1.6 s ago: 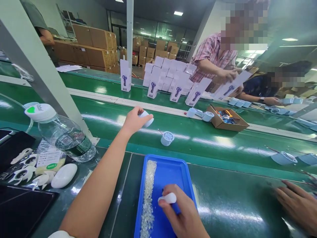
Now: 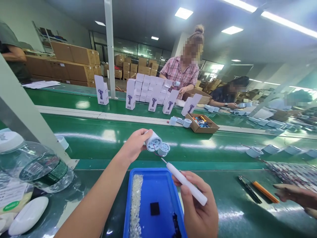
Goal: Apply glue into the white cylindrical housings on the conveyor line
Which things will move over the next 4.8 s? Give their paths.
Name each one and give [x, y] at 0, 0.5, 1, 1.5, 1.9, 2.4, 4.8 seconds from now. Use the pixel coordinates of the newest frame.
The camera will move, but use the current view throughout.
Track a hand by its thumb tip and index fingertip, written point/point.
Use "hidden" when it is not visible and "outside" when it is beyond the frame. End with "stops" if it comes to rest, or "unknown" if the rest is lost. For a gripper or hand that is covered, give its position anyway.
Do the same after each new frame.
white glue applicator pen: [186, 183] [183, 172] [180, 187] [170, 197] [166, 199] [189, 177] hidden
white cylindrical housing: [153, 141] [161, 145] [156, 141] [153, 140] [152, 140] [157, 143] hidden
left hand: [155, 130]/[153, 136] [164, 134]/[157, 140] [158, 130]/[152, 137] [156, 129]/[151, 136] [155, 129]/[150, 136] [161, 131]/[155, 140] unknown
right hand: [185, 187]/[185, 179] [183, 176]/[182, 169] [181, 186]/[179, 182] [169, 195]/[167, 196] [163, 197]/[164, 202] [188, 181]/[190, 177] [278, 171]/[244, 154]

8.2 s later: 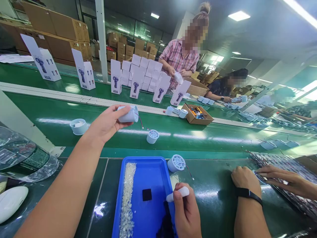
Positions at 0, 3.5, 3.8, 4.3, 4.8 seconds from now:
white glue applicator pen: [177, 194] [162, 162] [163, 177] [153, 190] [149, 197]
white cylindrical housing: [153, 136] [153, 136] [153, 136] [121, 131] [125, 126]
white cylindrical housing: [129, 114] [171, 135] [142, 139] [146, 141] [146, 141]
left hand: [131, 106]/[129, 107] [171, 135]/[159, 132] [145, 143]/[147, 135] [123, 133]/[126, 127] [130, 125]/[131, 119]
right hand: [178, 191]/[173, 190] [165, 168]/[155, 166] [162, 177]/[161, 176] [152, 183]/[151, 189] [144, 196]/[145, 201]

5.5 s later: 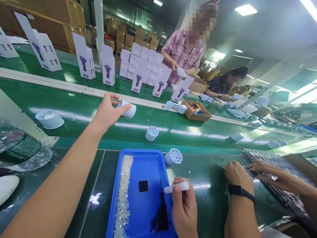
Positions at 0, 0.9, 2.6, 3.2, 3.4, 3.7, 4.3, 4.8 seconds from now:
white glue applicator pen: [176, 188] [182, 159] [162, 169] [147, 171] [145, 171] [153, 178] [176, 188] [167, 186]
white cylindrical housing: [127, 109] [161, 119] [136, 120] [134, 130] stops
white cylindrical housing: [152, 134] [152, 134] [152, 134] [152, 134] [152, 134] [152, 134] [104, 121] [123, 111]
left hand: [131, 106]/[119, 100] [157, 110]/[156, 117] [144, 129]/[137, 117] [99, 104]/[105, 108] [96, 102]/[101, 107] [102, 101]/[107, 114] [110, 121]/[104, 112] [129, 103]/[124, 107]
right hand: [176, 186]/[173, 185] [182, 163]/[182, 155] [158, 172]/[158, 165] [147, 172]/[145, 167] [147, 173]/[144, 167] [150, 173]/[149, 174] [178, 187]/[174, 183] [166, 188]/[163, 184]

